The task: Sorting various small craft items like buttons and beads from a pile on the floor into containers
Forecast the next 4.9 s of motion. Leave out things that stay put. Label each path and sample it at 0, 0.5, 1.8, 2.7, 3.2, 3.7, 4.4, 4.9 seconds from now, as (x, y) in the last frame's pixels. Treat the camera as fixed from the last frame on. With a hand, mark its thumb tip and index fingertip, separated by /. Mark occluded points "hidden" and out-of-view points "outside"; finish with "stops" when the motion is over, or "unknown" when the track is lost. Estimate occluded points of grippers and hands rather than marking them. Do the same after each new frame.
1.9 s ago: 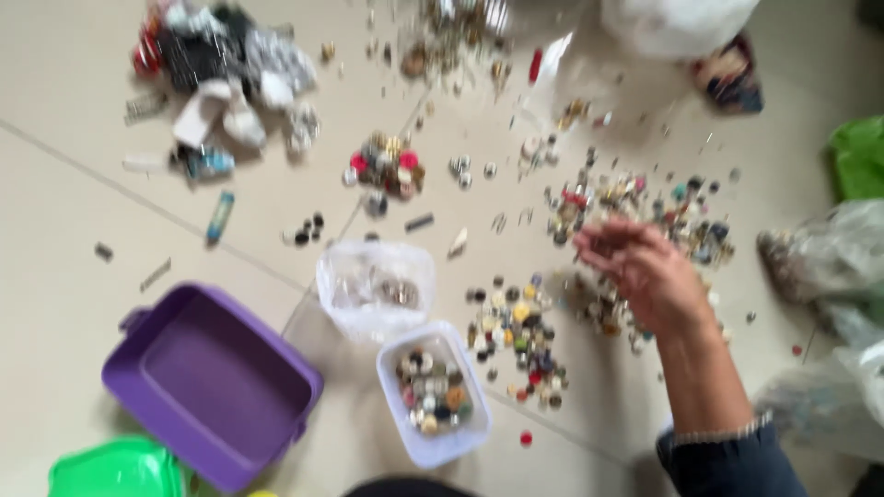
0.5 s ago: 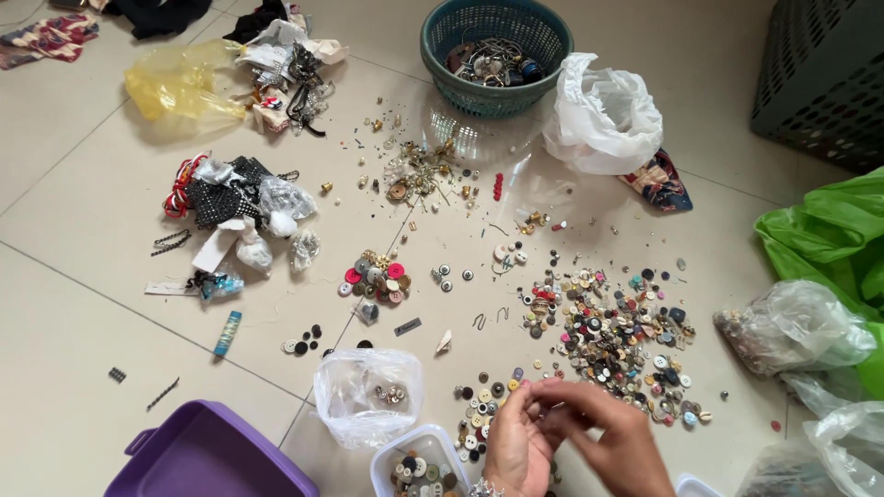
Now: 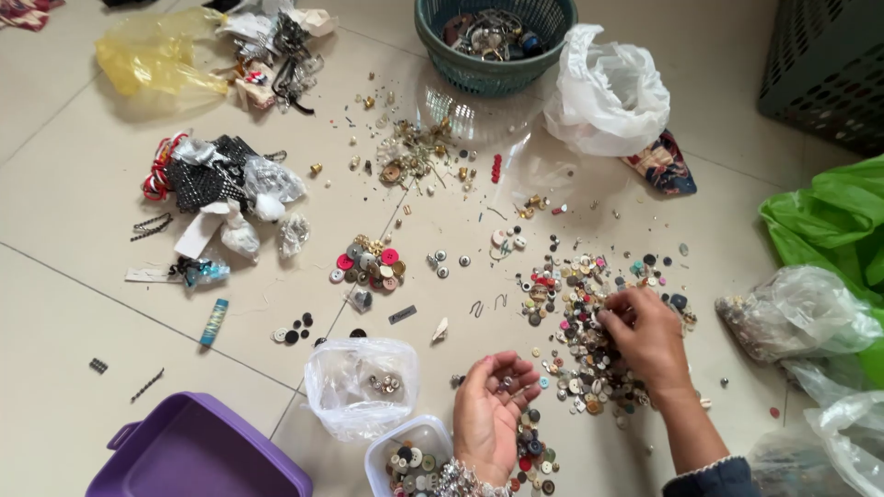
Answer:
large black button: hidden hidden (532, 400) (530, 394) (535, 389) (499, 405) hidden hidden
left hand: (485, 360)/(511, 357) (484, 360)/(505, 358) (508, 368)/(533, 369) (503, 362)/(527, 360) (479, 359)/(527, 358) (471, 359)/(512, 375) (418, 408)/(412, 442) (409, 387)/(404, 407)
right hand: (602, 314)/(611, 305) (631, 318)/(620, 310) (601, 315)/(600, 302) (632, 325)/(624, 323) (542, 403)/(545, 384) (569, 398)/(558, 387) (463, 472)/(430, 443) (553, 454)/(553, 441)

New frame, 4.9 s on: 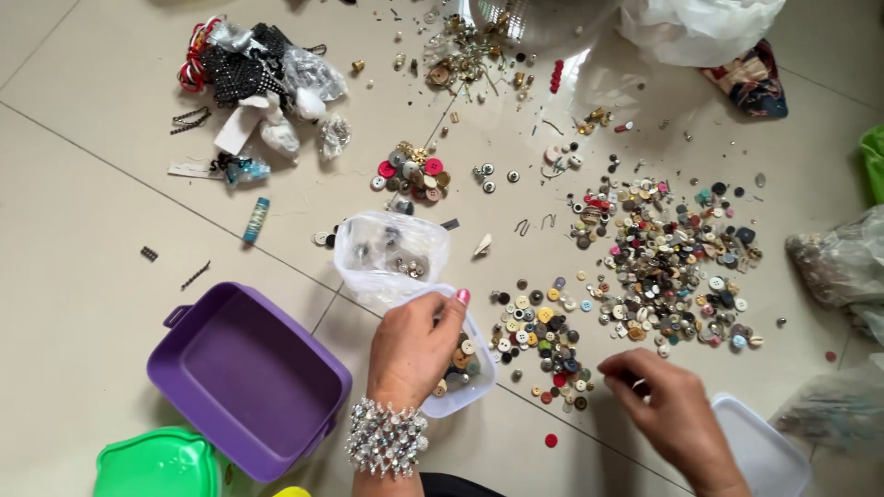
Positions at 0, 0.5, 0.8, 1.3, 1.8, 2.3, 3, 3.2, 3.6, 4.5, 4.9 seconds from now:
light blue button: (586, 305) (586, 305) (586, 305) (586, 305) (586, 305) (586, 305) (584, 304) hidden hidden hidden (429, 358)
left hand: (465, 294)/(456, 315) (392, 263)/(407, 265) (390, 263)/(386, 273) (406, 267)/(401, 272) (410, 266)/(405, 271) stops
right hand: (603, 378)/(604, 365) (594, 377)/(598, 369) (569, 372)/(576, 359) (484, 374)/(479, 356) (554, 366)/(558, 345) (567, 367)/(566, 349) (583, 310)/(583, 295) (586, 310)/(589, 301) (572, 298)/(574, 289) (485, 359)/(468, 325) (562, 281)/(561, 268)

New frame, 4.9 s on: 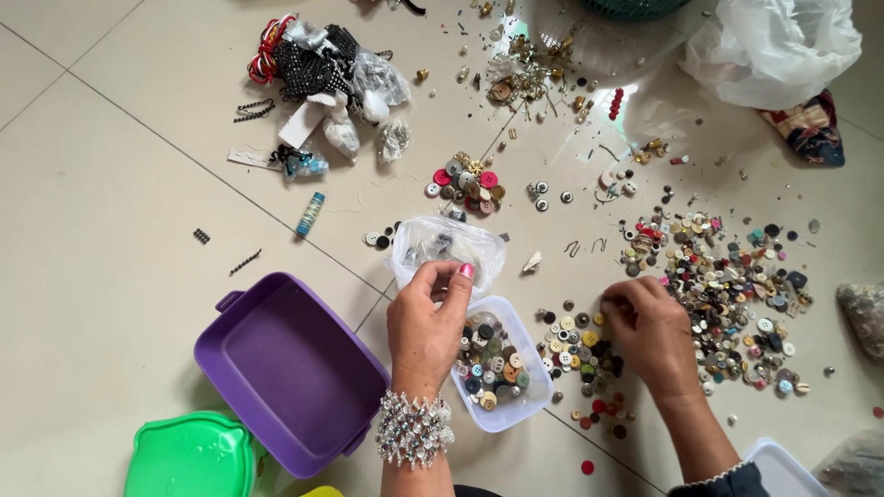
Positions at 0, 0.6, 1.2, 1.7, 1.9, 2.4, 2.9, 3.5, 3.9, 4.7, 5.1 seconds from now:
clear plastic button tub: (496, 363) (496, 363) (496, 363) (519, 361) (522, 361) (519, 362) (513, 364) (511, 366) (510, 366) stops
left hand: (468, 270)/(459, 273) (467, 269)/(460, 273) (469, 268)/(461, 269) (495, 292)/(484, 290) (482, 303)/(477, 291) (470, 310)/(482, 303) (471, 307)/(485, 303) (469, 310)/(482, 305) (471, 308)/(481, 306) (470, 309)/(477, 302) (470, 303)/(475, 295)
right hand: (609, 305)/(609, 292) (581, 323)/(585, 312) (501, 379)/(495, 359) (610, 320)/(609, 307) (605, 318)/(606, 309) (573, 309)/(570, 296) (532, 364)/(531, 347) (539, 315)/(536, 302) (577, 312)/(561, 306) (479, 381)/(476, 368) (595, 363)/(590, 352)

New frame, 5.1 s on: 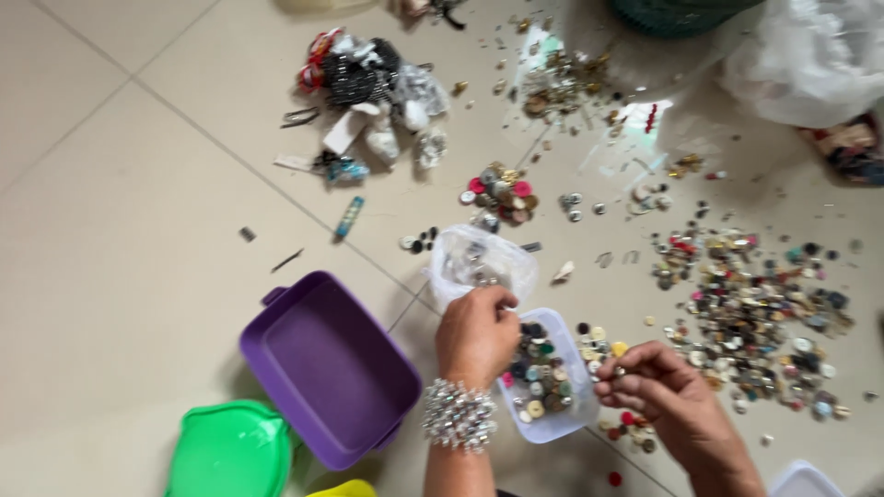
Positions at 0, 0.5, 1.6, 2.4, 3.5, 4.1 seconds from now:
right hand: (632, 378)/(626, 367) (647, 394)/(622, 372) (645, 375)/(634, 383) (544, 357)/(536, 328) (572, 384)/(563, 370) (533, 368)/(534, 363)

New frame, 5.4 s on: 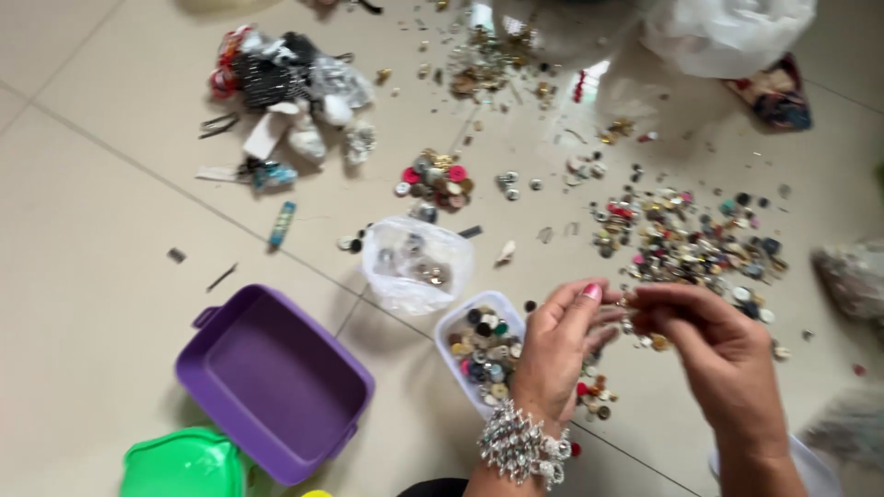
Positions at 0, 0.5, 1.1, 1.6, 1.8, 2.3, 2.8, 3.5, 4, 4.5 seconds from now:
shiny metal button: (620, 300) (574, 314) (462, 283) (457, 280) (461, 282) (489, 285) (499, 282) (492, 278) (486, 280) (484, 279)
left hand: (597, 293)/(609, 286) (567, 290)/(591, 288) (457, 272)/(465, 253) (445, 267)/(456, 248) (447, 264)/(459, 245) (481, 272)/(492, 256) (490, 270)/(508, 257) (482, 268)/(499, 252) (475, 269)/(491, 252) (473, 267)/(488, 250)
right hand: (665, 315)/(646, 292) (695, 340)/(683, 320) (557, 401)/(550, 376) (603, 384)/(596, 358) (585, 362)/(581, 345) (569, 312)/(566, 299) (553, 342)/(548, 323) (594, 355)/(580, 345) (543, 399)/(537, 383) (598, 351)/(596, 335)

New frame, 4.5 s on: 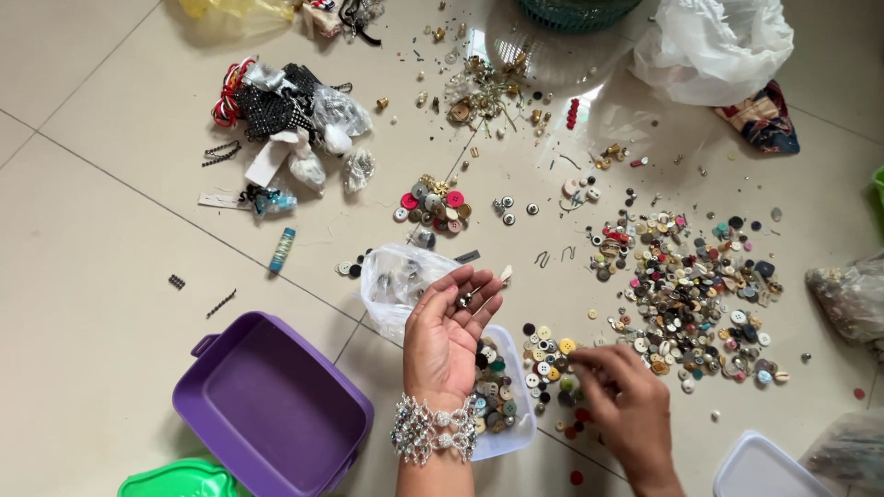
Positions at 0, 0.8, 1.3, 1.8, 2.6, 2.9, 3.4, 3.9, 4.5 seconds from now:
white-rimmed dark button: hidden hidden hidden (556, 270) (535, 223) (528, 206) stops
left hand: (452, 290)/(466, 272) (448, 289)/(465, 271) (446, 288)/(462, 270) (442, 288)/(458, 271) stops
right hand: (579, 369)/(576, 352) (553, 352)/(552, 340) (558, 345)/(560, 332) (561, 291)/(563, 281) (535, 234)/(534, 226) (547, 238)/(542, 224) (580, 350)/(576, 337) (584, 364)/(587, 352) (574, 369)/(577, 355)

